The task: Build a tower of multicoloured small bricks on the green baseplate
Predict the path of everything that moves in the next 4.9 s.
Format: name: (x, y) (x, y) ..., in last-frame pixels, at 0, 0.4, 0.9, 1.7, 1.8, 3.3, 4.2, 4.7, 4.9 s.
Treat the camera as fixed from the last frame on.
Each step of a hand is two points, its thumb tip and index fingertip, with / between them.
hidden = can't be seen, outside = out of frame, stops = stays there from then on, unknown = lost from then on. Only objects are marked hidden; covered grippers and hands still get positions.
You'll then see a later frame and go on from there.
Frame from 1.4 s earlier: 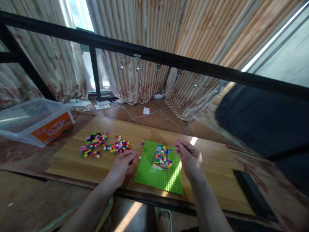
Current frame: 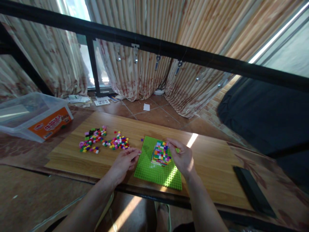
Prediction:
handful of small multicoloured bricks: (133, 159) hidden hidden (116, 155) (115, 155) (112, 157) (109, 159) (110, 159) (112, 159)
left hand: (141, 151)/(141, 154) (141, 152)/(140, 154) (142, 152)/(140, 155) (120, 144)/(123, 146) (117, 145)/(121, 146) (113, 148)/(116, 147) (110, 149)/(112, 147) (112, 149)/(113, 148) (113, 149)/(114, 148)
right hand: (170, 145)/(167, 139) (169, 143)/(167, 140) (169, 143)/(167, 137) (141, 147)/(136, 140) (141, 146)/(137, 141) (132, 155)/(130, 158) (125, 151)/(128, 145) (130, 148)/(128, 149) (130, 147)/(128, 147)

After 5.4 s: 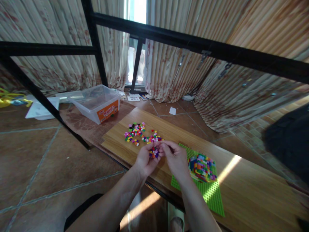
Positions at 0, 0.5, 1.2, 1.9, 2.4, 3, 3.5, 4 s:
handful of small multicoloured bricks: (154, 153) (161, 152) (171, 158) (172, 161) (172, 161) (172, 162) (174, 162) (177, 160)
small magenta brick: hidden hidden (179, 152) (221, 158) (210, 155) (209, 156) (211, 157) hidden
left hand: (156, 143)/(159, 143) (161, 142)/(168, 138) (173, 150)/(179, 148) (175, 153)/(179, 153) (175, 154)/(179, 153) (175, 154)/(179, 153) (175, 153)/(181, 152) (174, 147)/(184, 150)
right hand: (163, 145)/(158, 143) (169, 155)/(164, 148) (183, 157)/(176, 153) (223, 160)/(217, 157) (214, 158)/(208, 155) (212, 158)/(207, 156) (218, 159)/(214, 153) (195, 166)/(189, 162)

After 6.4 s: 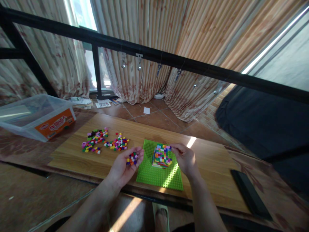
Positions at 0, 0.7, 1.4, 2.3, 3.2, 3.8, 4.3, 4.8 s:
handful of small multicoloured bricks: (132, 159) (133, 159) (136, 159) (134, 161) (134, 166) hidden hidden hidden
small light pink brick: hidden hidden hidden hidden (142, 157) (142, 158) (155, 148) (169, 147)
left hand: (136, 150)/(139, 149) (136, 151)/(139, 150) (136, 148)/(143, 149) (131, 147)/(142, 146) (143, 154)/(143, 159) (145, 154)/(141, 162) (139, 152)/(138, 157) (139, 153)/(139, 156)
right hand: (173, 148)/(169, 147) (172, 148)/(169, 147) (182, 143)/(181, 139) (141, 159)/(137, 159) (145, 157)/(142, 154) (144, 158)/(140, 157) (156, 150)/(155, 147) (171, 147)/(169, 145)

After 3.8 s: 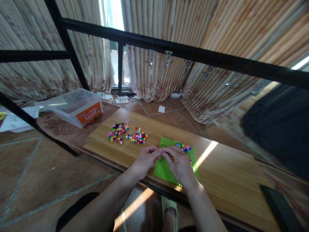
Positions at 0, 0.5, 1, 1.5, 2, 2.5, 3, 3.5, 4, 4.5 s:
small light pink brick: (161, 153) (176, 145) (189, 147) (182, 146) (182, 145) (182, 145) (182, 146) hidden hidden hidden
small purple brick: hidden hidden hidden hidden hidden hidden hidden (161, 149) (165, 151) (167, 153)
left hand: (165, 150)/(160, 157) (160, 147)/(158, 151) (160, 147)/(159, 151) (160, 148)/(159, 151) (159, 148)/(158, 152) (160, 149)/(159, 152) (161, 150)/(160, 153) (163, 149)/(162, 152) (165, 150)/(164, 156) (167, 151)/(164, 158)
right hand: (163, 153)/(159, 151) (177, 148)/(176, 144) (191, 147)/(189, 145) (185, 147)/(183, 145) (182, 146)/(183, 143) (181, 146)/(181, 143) (182, 146)/(182, 143) (188, 145)/(187, 143) (167, 153)/(164, 150) (168, 155)/(165, 154)

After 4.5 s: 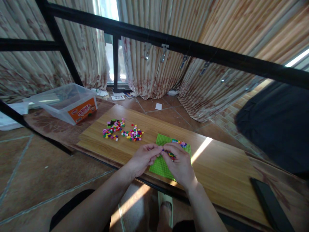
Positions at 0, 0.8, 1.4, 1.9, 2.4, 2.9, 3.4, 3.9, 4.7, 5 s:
handful of small multicoloured bricks: hidden hidden hidden hidden hidden hidden (150, 151) (151, 155) stops
small purple brick: (163, 149) (186, 144) (179, 143) (183, 142) (178, 142) (179, 142) hidden hidden hidden hidden
left hand: (163, 147)/(160, 154) (161, 147)/(161, 151) (161, 148)/(160, 150) (160, 148)/(160, 151) (159, 149)/(159, 151) (157, 146)/(158, 149) (146, 136)/(159, 142) (147, 137)/(159, 143) (159, 148)/(158, 150) (160, 149)/(159, 151)
right hand: (164, 151)/(160, 150) (188, 144)/(186, 143) (181, 144)/(179, 142) (185, 142)/(183, 140) (179, 141)/(177, 139) (181, 140)/(178, 139) (165, 149)/(161, 146) (158, 151)/(153, 146) (161, 149)/(158, 145) (162, 149)/(158, 147)

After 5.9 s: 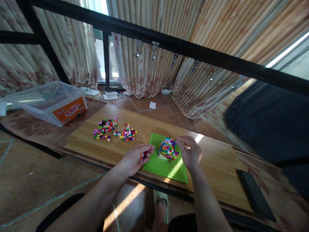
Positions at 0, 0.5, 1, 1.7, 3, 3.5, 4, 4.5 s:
small dark red brick: hidden hidden hidden hidden (149, 151) (178, 138) (181, 140) (179, 141)
left hand: (152, 147)/(153, 148) (151, 147)/(152, 148) (151, 148)/(152, 149) (151, 147)/(153, 149) (140, 135)/(155, 141) (142, 137)/(154, 142) (145, 142)/(150, 145) (143, 141)/(150, 145)
right hand: (178, 141)/(176, 140) (175, 142)/(175, 140) (174, 142)/(175, 139) (173, 141)/(174, 138) (152, 151)/(148, 151) (179, 140)/(178, 138) (183, 142)/(181, 141) (180, 141)/(178, 141)

